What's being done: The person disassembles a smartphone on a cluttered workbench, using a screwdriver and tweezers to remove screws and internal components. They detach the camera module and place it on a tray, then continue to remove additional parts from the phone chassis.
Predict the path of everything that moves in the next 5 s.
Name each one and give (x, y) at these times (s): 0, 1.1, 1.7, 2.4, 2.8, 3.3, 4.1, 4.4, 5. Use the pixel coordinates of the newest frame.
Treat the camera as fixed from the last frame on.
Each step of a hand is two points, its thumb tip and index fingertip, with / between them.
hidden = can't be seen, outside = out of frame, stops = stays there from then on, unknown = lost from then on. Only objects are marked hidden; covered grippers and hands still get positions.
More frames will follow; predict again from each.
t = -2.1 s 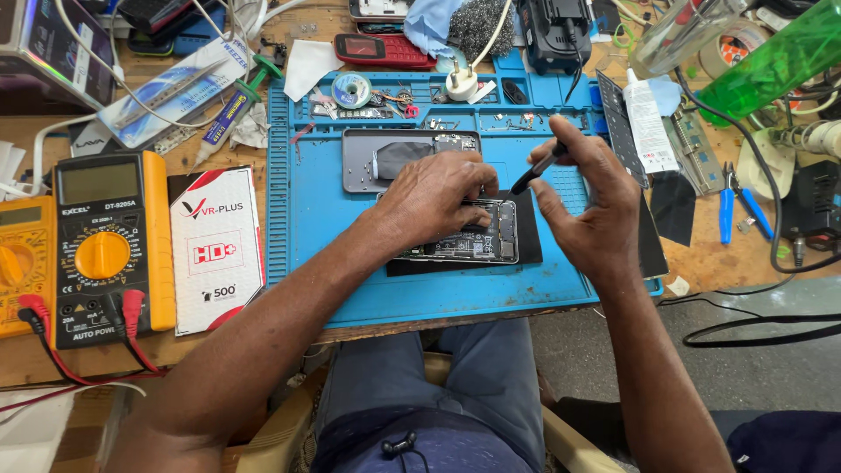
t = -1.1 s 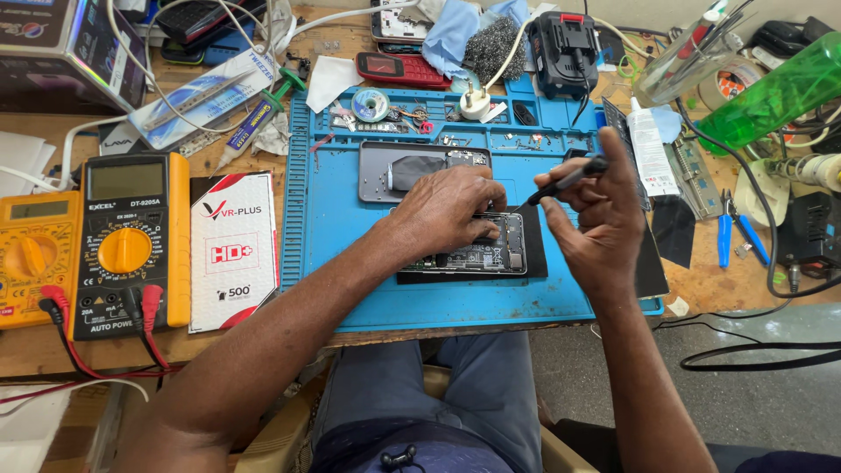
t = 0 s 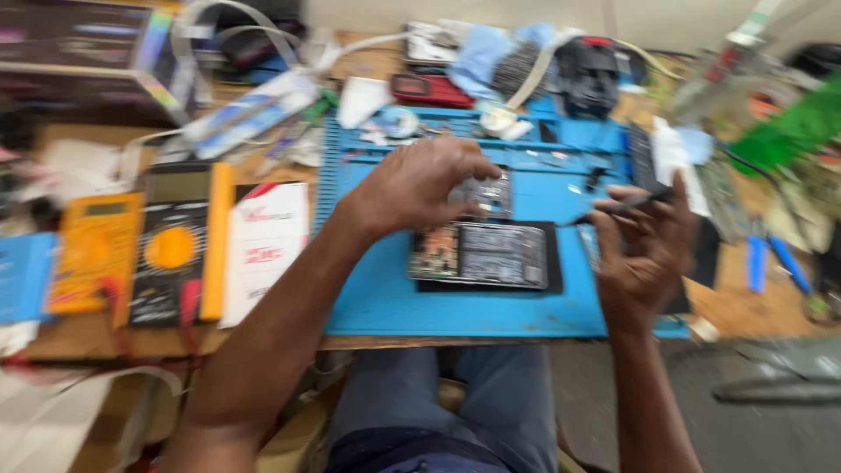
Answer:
black and silver precision screwdriver: (618, 206) (599, 198) (583, 195) (585, 199) (588, 198) (597, 194) (595, 195) (600, 197) (615, 196)
opened smartphone chassis: (478, 255) (491, 252) stops
left hand: (478, 220)/(490, 182) (504, 304)/(530, 237) (507, 302)/(534, 237) (508, 299)/(534, 236) (508, 300)/(533, 236) (514, 297)/(538, 233) (513, 296)/(539, 235) (512, 297)/(540, 233) (536, 234)/(530, 221)
right hand: (596, 218)/(676, 178) (560, 208)/(610, 173) (576, 205)/(603, 156) (591, 190)/(605, 156) (594, 191)/(609, 157) (596, 193)/(620, 148) (581, 205)/(625, 149) (577, 214)/(633, 149) (596, 212)/(697, 162)

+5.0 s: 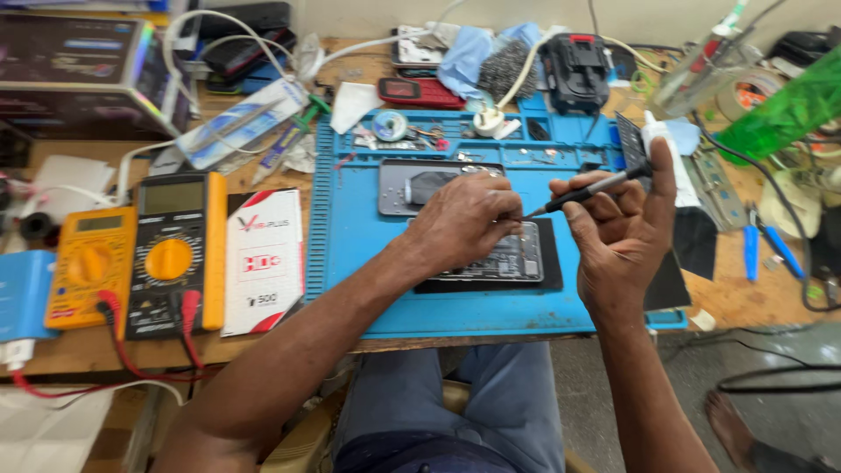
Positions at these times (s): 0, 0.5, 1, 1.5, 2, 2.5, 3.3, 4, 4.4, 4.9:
black and silver precision screwdriver: (591, 189) (609, 201) (569, 216) (560, 214) (547, 209) (545, 211) (555, 198) (552, 204) (559, 204) (583, 199)
left hand: (517, 230)/(510, 218) (395, 176)/(402, 173) (484, 295)/(502, 225) (484, 295)/(498, 229) (485, 294)/(498, 230) (514, 242)/(537, 195) (543, 221)/(560, 156) (546, 231)/(550, 161) (506, 209)/(510, 195) (512, 234)/(516, 225)
right hand: (574, 206)/(668, 152) (583, 219)/(680, 175) (547, 230)/(601, 179) (541, 227)/(586, 178) (529, 223)/(565, 169) (544, 212)/(565, 163) (545, 206)/(570, 159) (535, 220)/(569, 158) (543, 224)/(582, 157) (567, 218)/(636, 155)

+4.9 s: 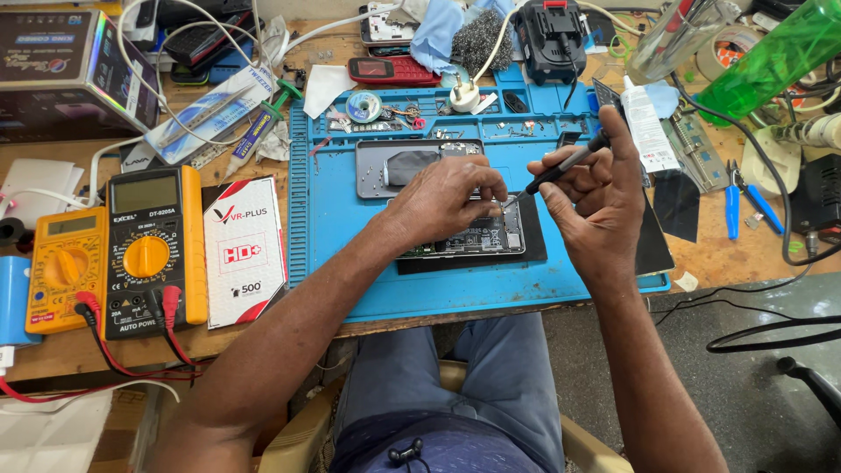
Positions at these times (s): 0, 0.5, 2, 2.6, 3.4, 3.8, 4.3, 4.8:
black and silver precision screwdriver: (559, 168) (597, 198) (632, 194) (575, 182) (590, 186) (599, 186) (581, 191) (541, 206)
opened smartphone chassis: (459, 227) (459, 220) (475, 237) (466, 222) (451, 226) (448, 231) (439, 235) (435, 232)
left hand: (492, 210)/(496, 201) (500, 202)/(506, 194) (504, 213)/(492, 200) (494, 232)/(506, 195) (501, 217)/(504, 215) (506, 228)/(513, 221) (354, 164)/(349, 155) (474, 263)/(481, 208)
right hand: (544, 189)/(608, 119) (577, 207)/(673, 164) (597, 212)/(667, 164) (554, 194)/(621, 151) (572, 192)/(656, 161) (575, 197)/(661, 167) (563, 202)/(643, 169) (523, 215)/(582, 177)

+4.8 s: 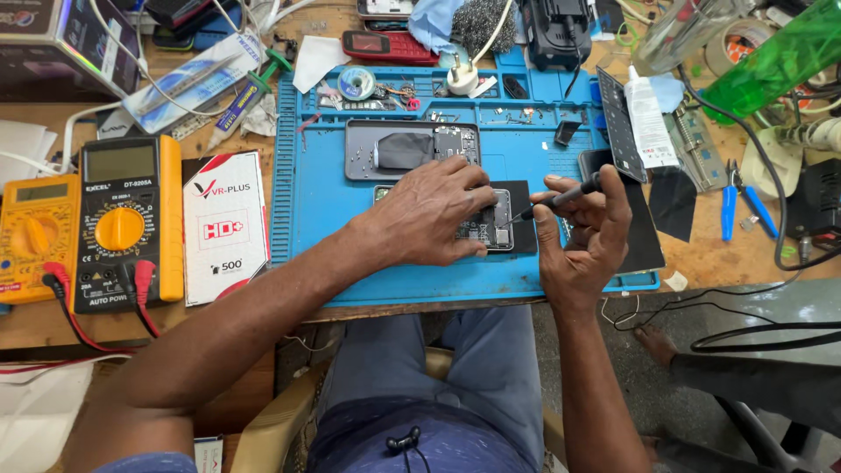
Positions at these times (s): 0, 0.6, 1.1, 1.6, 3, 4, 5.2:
black and silver precision screwdriver: (559, 200) (549, 202) (526, 198) (546, 187) (534, 184) (530, 191) (533, 192)
left hand: (483, 254)/(494, 197) (484, 253)/(491, 198) (489, 253)/(498, 199) (524, 209)/(540, 187) (522, 210)/(545, 165) (528, 218)/(545, 160) (486, 223)/(495, 216)
right hand: (538, 207)/(606, 172) (526, 209)/(590, 176) (515, 204)/(538, 163) (533, 192)/(555, 146) (526, 199)/(542, 135) (525, 206)/(536, 138) (522, 217)/(559, 142)

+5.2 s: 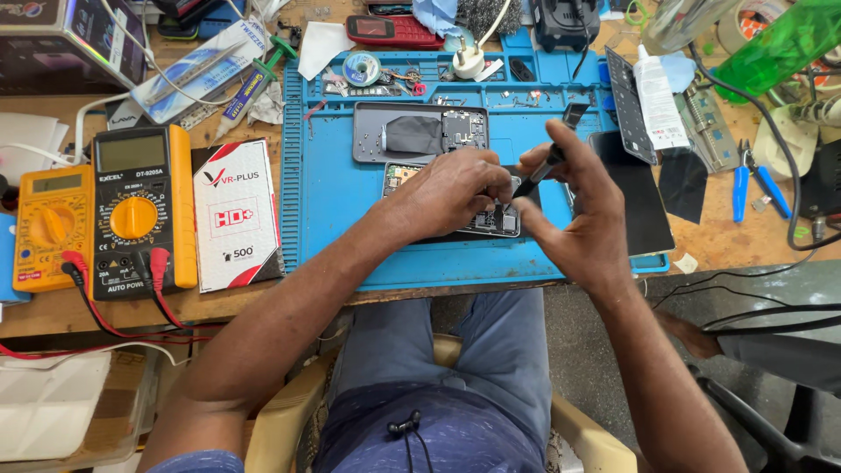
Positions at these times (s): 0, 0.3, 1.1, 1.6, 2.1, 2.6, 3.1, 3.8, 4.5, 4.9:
black and silver precision screwdriver: (536, 175) (554, 175) (600, 171) (562, 183) (553, 176) (547, 175) (556, 162) (554, 191) (560, 166) (582, 174)
left hand: (490, 209)/(498, 202) (492, 212)/(499, 207) (372, 124)/(383, 121) (488, 239)/(498, 202) (489, 241)/(498, 202) (491, 237)/(501, 198) (546, 204)/(561, 181) (512, 214)/(521, 177) (515, 216)/(527, 176) (513, 215)/(527, 176)
right hand: (525, 201)/(561, 124) (537, 199)/(596, 122) (577, 187)/(679, 137) (551, 188)/(596, 139) (531, 181)/(575, 135) (538, 177)/(557, 123) (539, 158)/(539, 137) (553, 188)/(548, 170) (552, 180)/(546, 126) (558, 195)/(616, 120)

